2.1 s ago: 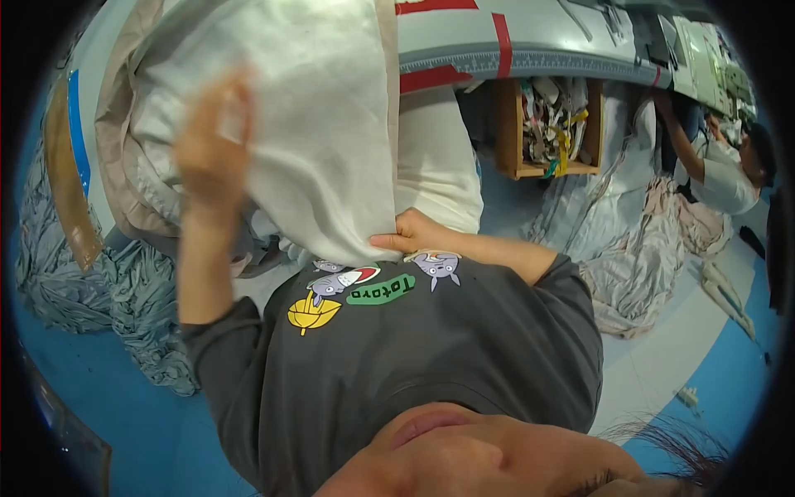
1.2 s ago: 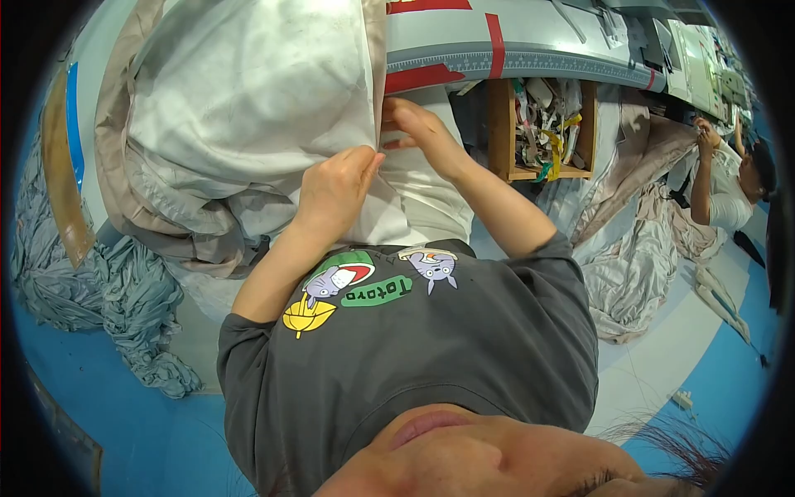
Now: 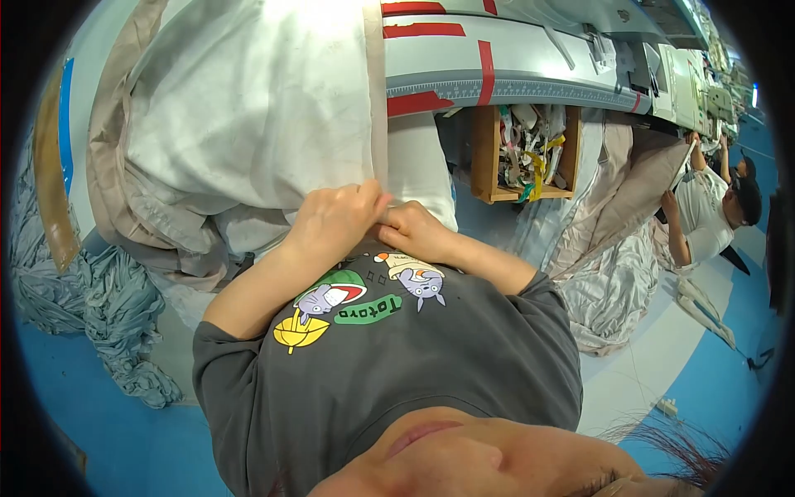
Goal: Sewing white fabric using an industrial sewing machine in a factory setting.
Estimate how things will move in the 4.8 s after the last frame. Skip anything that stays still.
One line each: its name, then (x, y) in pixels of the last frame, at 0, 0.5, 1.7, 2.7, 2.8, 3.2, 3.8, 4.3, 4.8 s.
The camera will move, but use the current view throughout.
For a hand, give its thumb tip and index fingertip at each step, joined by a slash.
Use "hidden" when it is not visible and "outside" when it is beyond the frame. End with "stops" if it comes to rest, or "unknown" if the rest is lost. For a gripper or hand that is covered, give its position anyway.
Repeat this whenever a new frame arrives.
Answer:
large white fabric with beige backing: (248, 118) (296, 102) outside (236, 85) (225, 84) (223, 110) (244, 121) (271, 82) outside
left hand: (374, 200)/(359, 204) (338, 20)/(338, 17) unknown
right hand: (377, 233)/(372, 228) (388, 174)/(373, 173) (377, 64)/(366, 64) (383, 34)/(370, 21) (264, 169)/(269, 130) (313, 259)/(293, 227) (368, 250)/(380, 234) (384, 171)/(374, 169) (339, 82)/(324, 86)

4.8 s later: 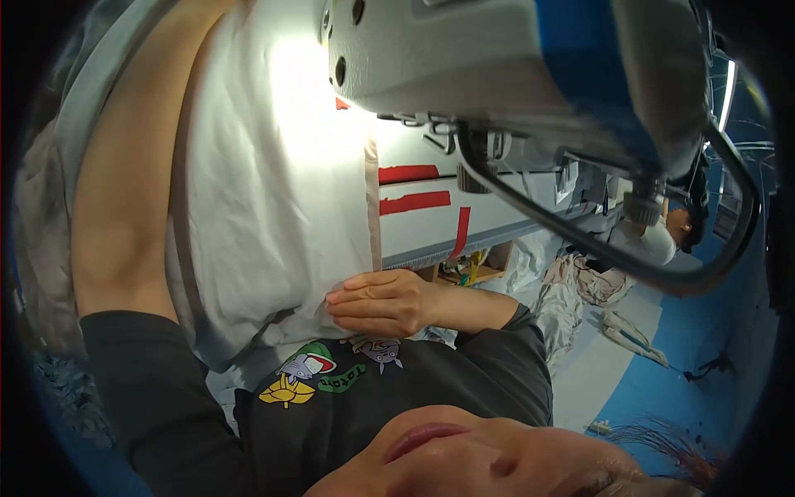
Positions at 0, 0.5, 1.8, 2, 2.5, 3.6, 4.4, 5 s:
large white fabric with beige backing: (255, 174) (252, 160) (176, 178) (208, 212) (209, 256) (288, 295) (254, 257) (247, 271)
left hand: outside outside outside outside (250, 342)/(239, 312) (273, 279)/(258, 227) (299, 300)/(305, 288) (352, 314)/(345, 315)
right hand: (356, 314)/(346, 313) (348, 261)/(340, 257) (369, 277)/(359, 275) (370, 266)/(358, 262) (294, 337)/(280, 327) (338, 363)/(317, 332) (355, 268)/(360, 244) (326, 350)/(319, 340)

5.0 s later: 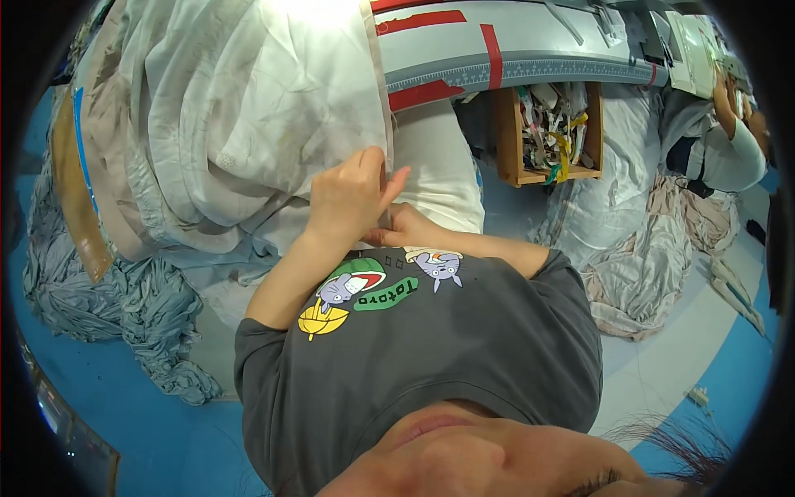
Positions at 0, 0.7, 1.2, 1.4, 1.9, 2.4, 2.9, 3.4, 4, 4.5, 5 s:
large white fabric with beige backing: (248, 124) (253, 120) (258, 116) (254, 115) (286, 69) (277, 35) (278, 25) (232, 66) (233, 149) (268, 122) (254, 129)
left hand: (390, 171)/(379, 171) (341, 170)/(341, 168) (408, 190)/(397, 191) (400, 188)/(388, 188) outside outside outside (214, 131)/(167, 112) (144, 47)/(134, 40) (201, 105)/(199, 65) (394, 179)/(371, 187)
right hand: (363, 234)/(359, 227) (370, 180)/(369, 179) (399, 220)/(394, 217) (433, 201)/(419, 185) (406, 159)/(393, 159) (391, 119)/(376, 119) (363, 56)/(356, 62) (361, 66)/(353, 61) (248, 239)/(245, 203) (365, 246)/(358, 239) (374, 250)/(376, 240)

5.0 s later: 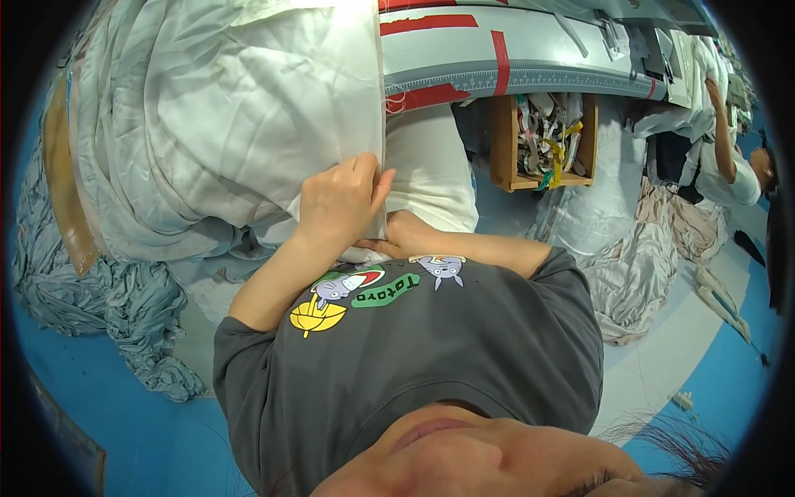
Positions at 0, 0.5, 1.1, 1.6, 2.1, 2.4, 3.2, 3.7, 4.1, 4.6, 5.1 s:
large white fabric with beige backing: (242, 118) (236, 125) (239, 125) (233, 125) (238, 129) (245, 122) (274, 54) (274, 22) (267, 9) (222, 53) (223, 128)
left hand: (389, 174)/(365, 182) (375, 161)/(359, 172) (365, 175)/(360, 175) (339, 173)/(342, 172) (378, 198)/(374, 197) (389, 196)/(374, 199) outside outside unknown
right hand: (363, 247)/(365, 237) (354, 244)/(352, 226) (364, 258)/(374, 237) (367, 189)/(372, 209) (386, 218)/(387, 216) (392, 221)/(393, 214) (393, 155)/(380, 155) (384, 118)/(371, 119) (365, 67)/(355, 71) (366, 48)/(353, 54) (285, 163)/(294, 126)

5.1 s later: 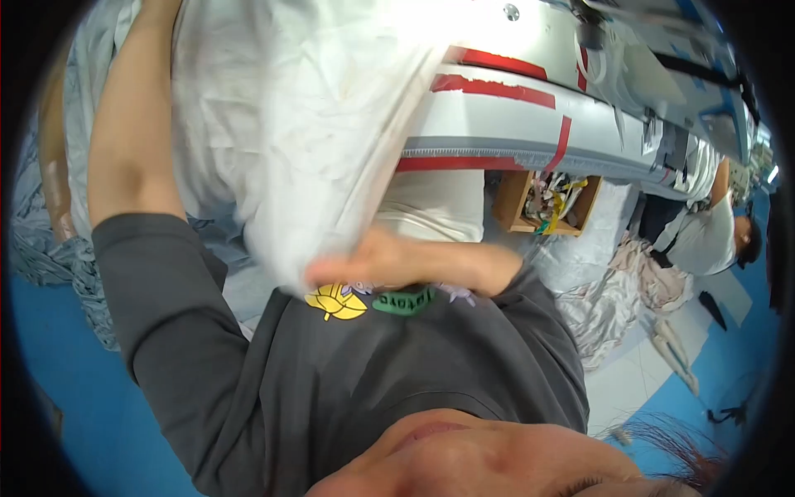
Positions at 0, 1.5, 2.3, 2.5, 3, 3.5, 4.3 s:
large white fabric with beige backing: (280, 118) (299, 132) (298, 134) (310, 129) (294, 124) (364, 58) (373, 5)
left hand: outside (418, 224)/(417, 217) (425, 245)/(415, 245) (431, 258)/(411, 260) (428, 236)/(416, 234) outside unknown
right hand: (366, 191)/(366, 144) (389, 264)/(391, 254) (407, 252)/(402, 251) (412, 254)/(409, 253) (462, 225)/(458, 207) (452, 190)/(441, 186) (467, 92)/(456, 93)

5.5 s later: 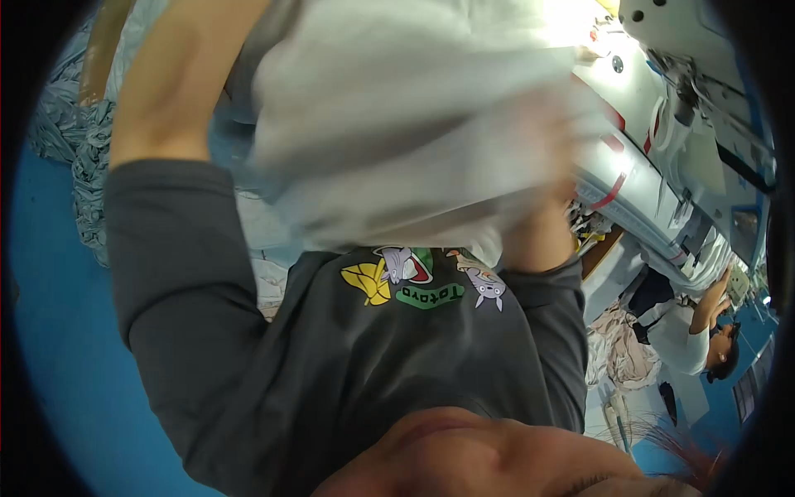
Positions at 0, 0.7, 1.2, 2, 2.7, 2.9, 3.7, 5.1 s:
large white fabric with beige backing: (379, 118) (388, 101) (371, 57) (483, 19) outside (475, 8) (382, 89) (398, 167)
left hand: outside (433, 78)/(473, 59) (473, 199)/(461, 192) outside unknown
right hand: (384, 217)/(369, 175) (413, 237)/(409, 231) (417, 252)/(437, 249) (504, 191)/(498, 181) (542, 127)/(533, 122) (547, 122)/(538, 118) (438, 227)/(413, 216) (434, 269)/(422, 262)

